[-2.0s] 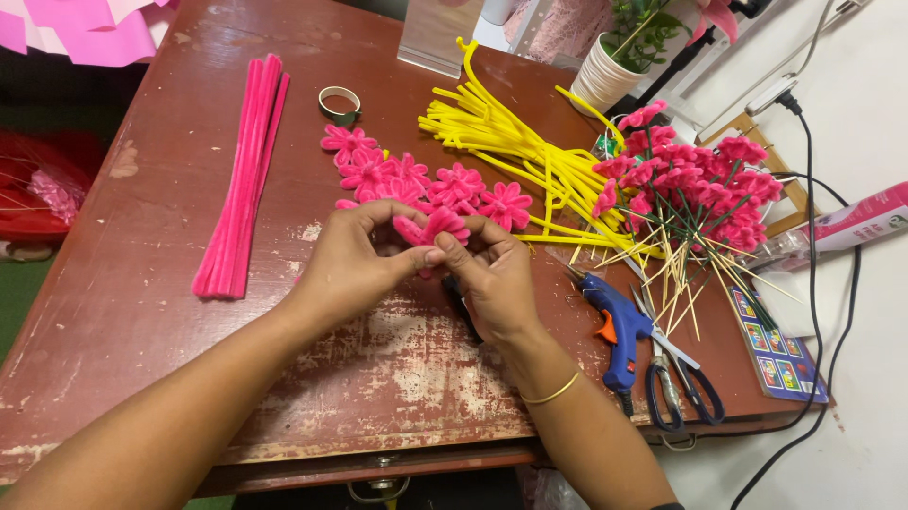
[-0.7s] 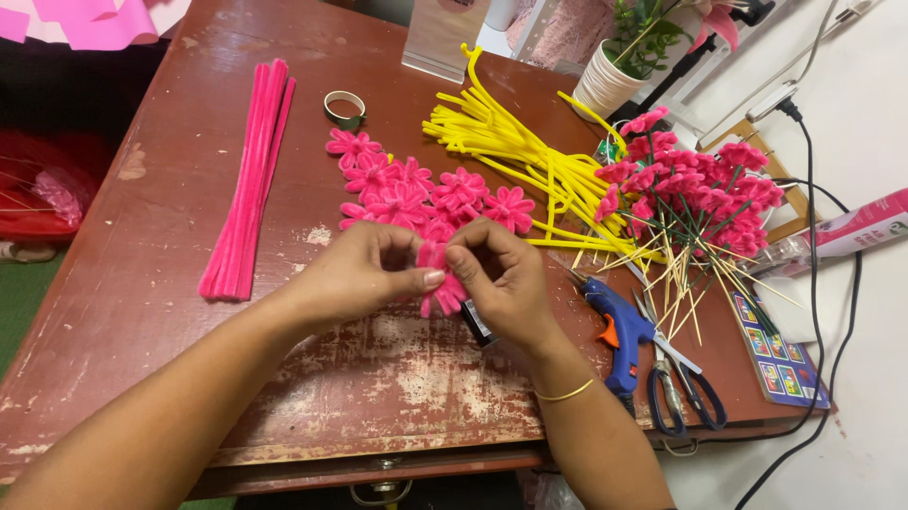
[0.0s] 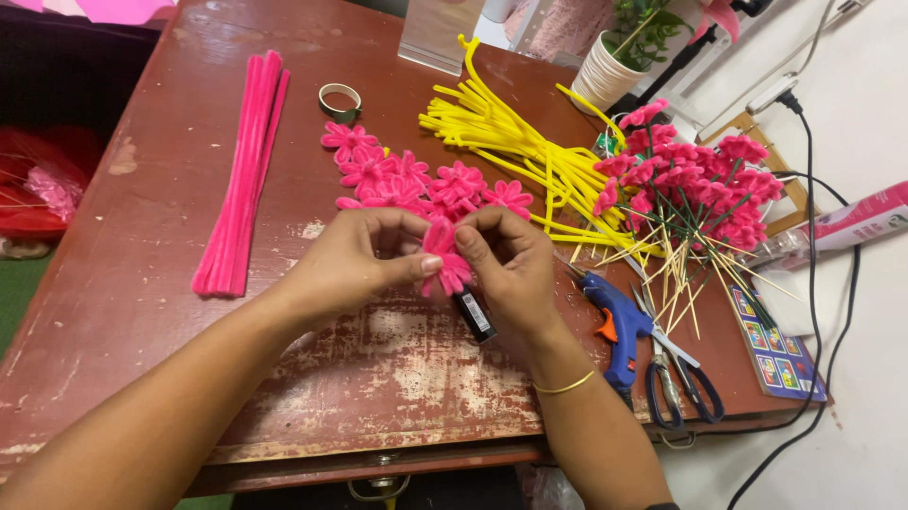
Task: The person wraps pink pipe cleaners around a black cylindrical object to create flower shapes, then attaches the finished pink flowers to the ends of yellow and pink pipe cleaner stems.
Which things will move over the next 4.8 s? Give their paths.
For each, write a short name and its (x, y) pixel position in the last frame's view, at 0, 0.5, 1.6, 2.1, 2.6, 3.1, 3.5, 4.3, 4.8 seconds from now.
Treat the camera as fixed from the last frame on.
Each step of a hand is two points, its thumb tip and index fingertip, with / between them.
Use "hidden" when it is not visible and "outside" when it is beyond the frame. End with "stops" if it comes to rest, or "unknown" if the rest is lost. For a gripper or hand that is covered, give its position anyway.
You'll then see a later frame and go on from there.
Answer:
pink pipe cleaner flower: (443, 258) (443, 274) (444, 283) (440, 242) (441, 239) (442, 236) (431, 241) (427, 249) (417, 269)
left hand: (447, 269)/(448, 247) (435, 276)/(439, 261) (441, 279)/(444, 263) (442, 256)/(435, 206) (435, 241)/(433, 221) (433, 236)/(436, 230) (433, 243)/(428, 224) (432, 259)/(435, 253) (420, 282)/(420, 278)
right hand: (459, 227)/(453, 230) (439, 247)/(441, 250) (442, 248)/(436, 252) (469, 223)/(462, 226) (446, 242)/(449, 247) (444, 235)/(450, 239) (427, 258)/(423, 262) (446, 235)/(446, 246) (431, 251)/(435, 261)

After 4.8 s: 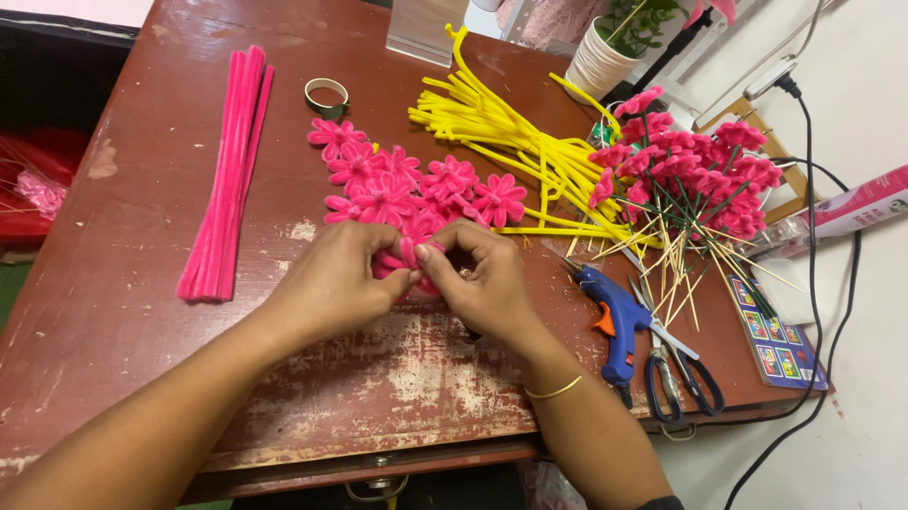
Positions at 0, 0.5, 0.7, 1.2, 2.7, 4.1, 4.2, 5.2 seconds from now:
pink pipe cleaner flower: (407, 265) (422, 232) (423, 238) (411, 241) (411, 234) (418, 254) (420, 245) (416, 243)
left hand: (410, 279)/(411, 275) (421, 236)/(416, 224) (417, 238)/(415, 227) (419, 248)/(428, 239) (404, 250)/(418, 240) (411, 258)/(420, 256) (412, 253)/(421, 250) (416, 254)/(429, 240)
right hand: (421, 246)/(425, 257) (452, 217)/(450, 217) (467, 210)/(454, 196) (433, 238)/(426, 237) (431, 239)/(427, 249) (431, 238)/(434, 251) (434, 236)/(435, 250) (430, 236)/(426, 229)

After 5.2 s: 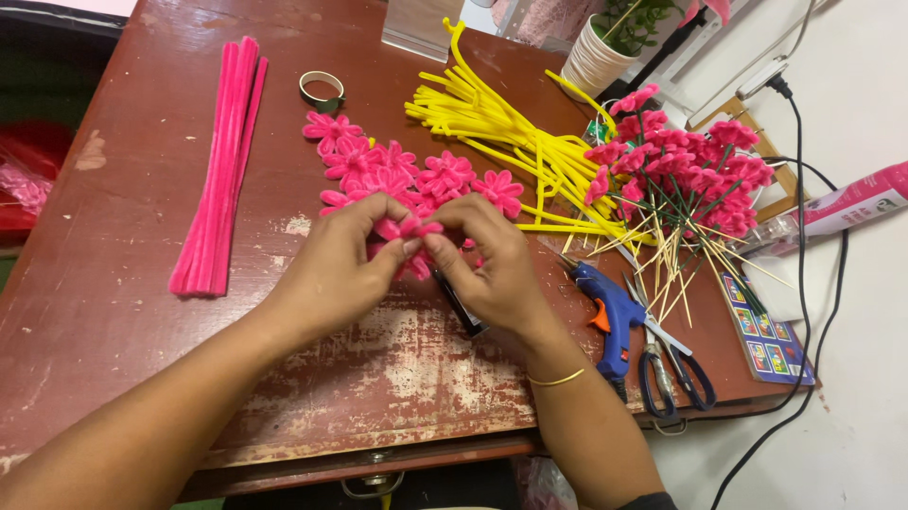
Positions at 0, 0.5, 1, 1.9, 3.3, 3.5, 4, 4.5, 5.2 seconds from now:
pink pipe cleaner flower: (411, 239) (406, 233) (406, 245) (413, 232) (411, 230) (415, 235) (424, 224) (420, 247) (408, 236)
left hand: (412, 251)/(425, 236) (418, 240)/(418, 234) (398, 253)/(412, 241) (424, 247)/(418, 225) (418, 225)/(425, 222) (415, 231)/(426, 233) (417, 217)/(423, 210) (437, 257)/(435, 255) (407, 244)/(400, 231)
right hand: (426, 232)/(422, 226) (427, 230)/(421, 234) (427, 232)/(426, 238) (430, 217)/(430, 231) (431, 236)/(431, 218) (431, 230)/(428, 238) (432, 220)/(433, 220) (445, 227)/(433, 237) (433, 229)/(425, 237)

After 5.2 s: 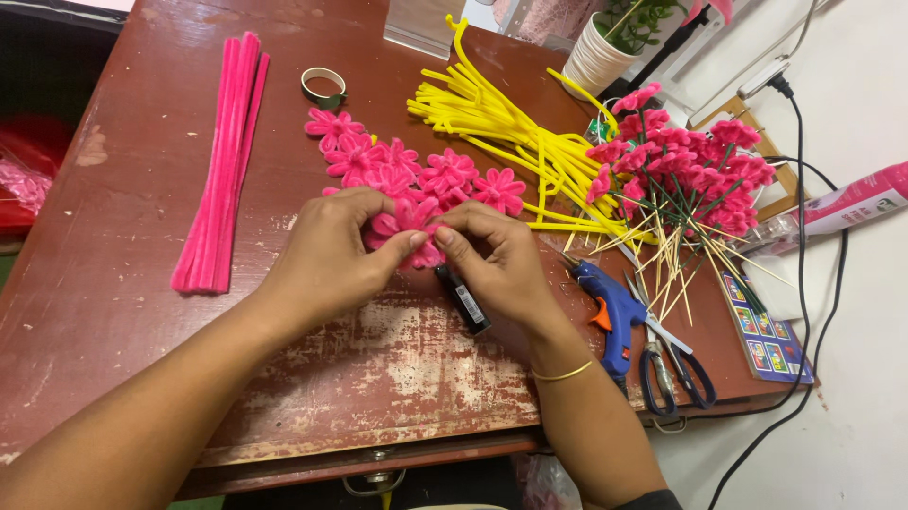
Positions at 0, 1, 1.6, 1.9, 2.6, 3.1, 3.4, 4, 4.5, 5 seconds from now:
pink pipe cleaner flower: (411, 232) (418, 225) (408, 223) (409, 219) (386, 191) (386, 191) (386, 191) (386, 191) (386, 191) hidden
bundle of pink pipe cleaners: (226, 164) (226, 164) (226, 164) (226, 164) (222, 139) (448, 193) (423, 173) (281, 153) (254, 179) (254, 179)
pink pipe cleaner: hidden hidden hidden hidden hidden hidden (491, 181) (483, 195) (396, 263) (413, 309)
pink pipe cleaner: hidden hidden hidden hidden hidden hidden hidden (455, 215) (371, 278) (396, 340)
left hand: (411, 240)/(404, 227) (420, 227)/(418, 235) (426, 219)/(420, 215) (411, 217)/(415, 214) (222, 188)/(198, 166) (438, 254)/(424, 214) (424, 229)/(419, 206) (282, 170)/(284, 169) (346, 138)/(361, 136) (421, 233)/(409, 231)
right hand: (437, 225)/(428, 234) (482, 188)/(444, 198) (466, 196)/(434, 201) (428, 222)/(420, 227) (441, 209)/(441, 205) (454, 200)/(444, 190) (461, 192)/(444, 200) (452, 219)/(452, 227) (385, 287)/(388, 288) (393, 257)/(406, 228)

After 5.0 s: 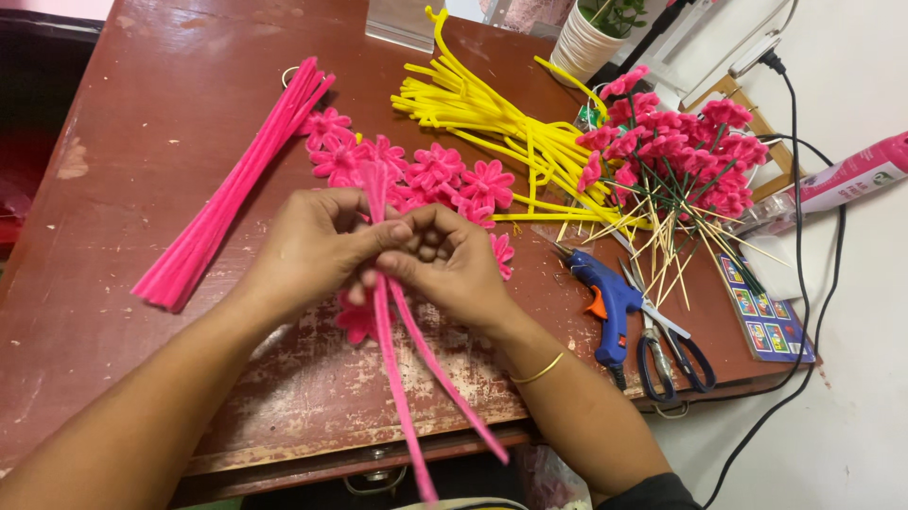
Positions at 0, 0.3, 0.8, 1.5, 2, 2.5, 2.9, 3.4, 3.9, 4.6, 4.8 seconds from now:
pink pipe cleaner: (403, 309) (398, 327) (471, 313) (484, 340) (466, 336) (458, 343) (461, 349) (471, 351) (479, 346) (518, 370) (508, 351)
pink pipe cleaner: (387, 340) (375, 348) (277, 347) (270, 358) (246, 393) (258, 385) (266, 379) (306, 362) (295, 356) (253, 360) (254, 358)
left hand: (407, 233)/(396, 231) (402, 220)/(395, 240) (377, 218)/(383, 183) (392, 213)/(394, 206) (397, 217)/(401, 217) (401, 216)/(403, 221) (395, 220)/(401, 227) (393, 212)/(398, 214) (390, 223)/(399, 222) (393, 259)/(397, 271) (395, 257)/(392, 270)
right hand: (381, 257)/(392, 228) (378, 255)/(387, 224) (429, 214)/(416, 205) (418, 225)/(402, 204) (416, 223)/(410, 214) (419, 222)/(411, 210) (409, 227)/(405, 213) (406, 223)/(399, 216) (408, 230)/(405, 200) (407, 243)/(402, 239) (407, 245)/(406, 242)

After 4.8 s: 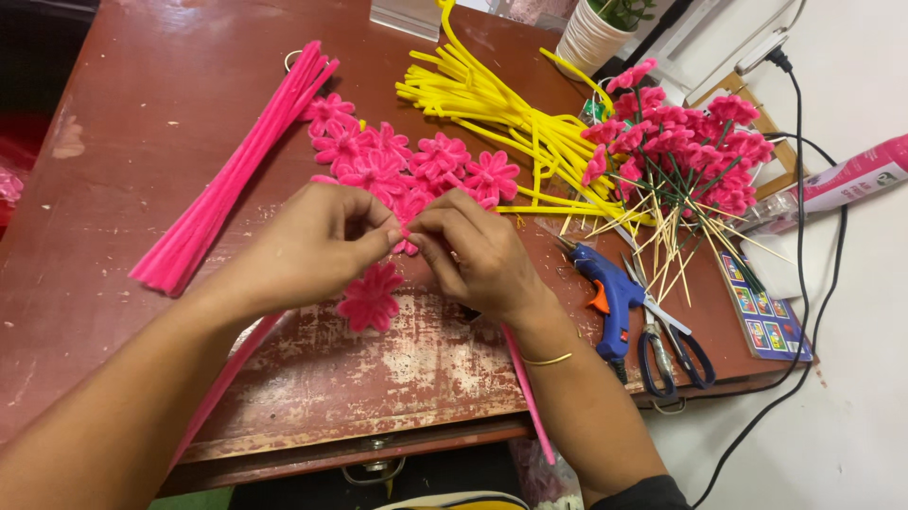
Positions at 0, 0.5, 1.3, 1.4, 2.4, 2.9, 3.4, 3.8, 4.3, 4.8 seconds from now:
pink pipe cleaner: (511, 343) (517, 302) (499, 296) (481, 316) (440, 336) (437, 348) (450, 332) (446, 343) (437, 344) (428, 344)
pink pipe cleaner: (251, 344) (307, 140) (451, 34) (370, 50) (316, 68) (196, 125) (229, 66) (208, 105) (202, 111) (220, 62)
black lighter with barcode label: (454, 284) (454, 284) (444, 214) (404, 172) (402, 179) (403, 182) (355, 172) (403, 184) (389, 185) (387, 188)
left hand: (397, 245)/(394, 258) (263, 149)/(249, 130) (429, 240)/(427, 211) (417, 197)/(397, 155) (399, 180)/(397, 164) (411, 194)/(395, 165) (384, 179)/(372, 152) (403, 191)/(403, 147) (401, 189)/(397, 165) (401, 190)/(398, 181)
right hand: (410, 232)/(409, 229) (480, 162)/(479, 168) (526, 155)/(518, 158) (476, 172)/(474, 176) (402, 211)/(407, 205) (409, 206)/(410, 203) (446, 194)/(443, 195) (420, 207)/(419, 205) (407, 211)/(404, 208) (398, 218)/(392, 217)

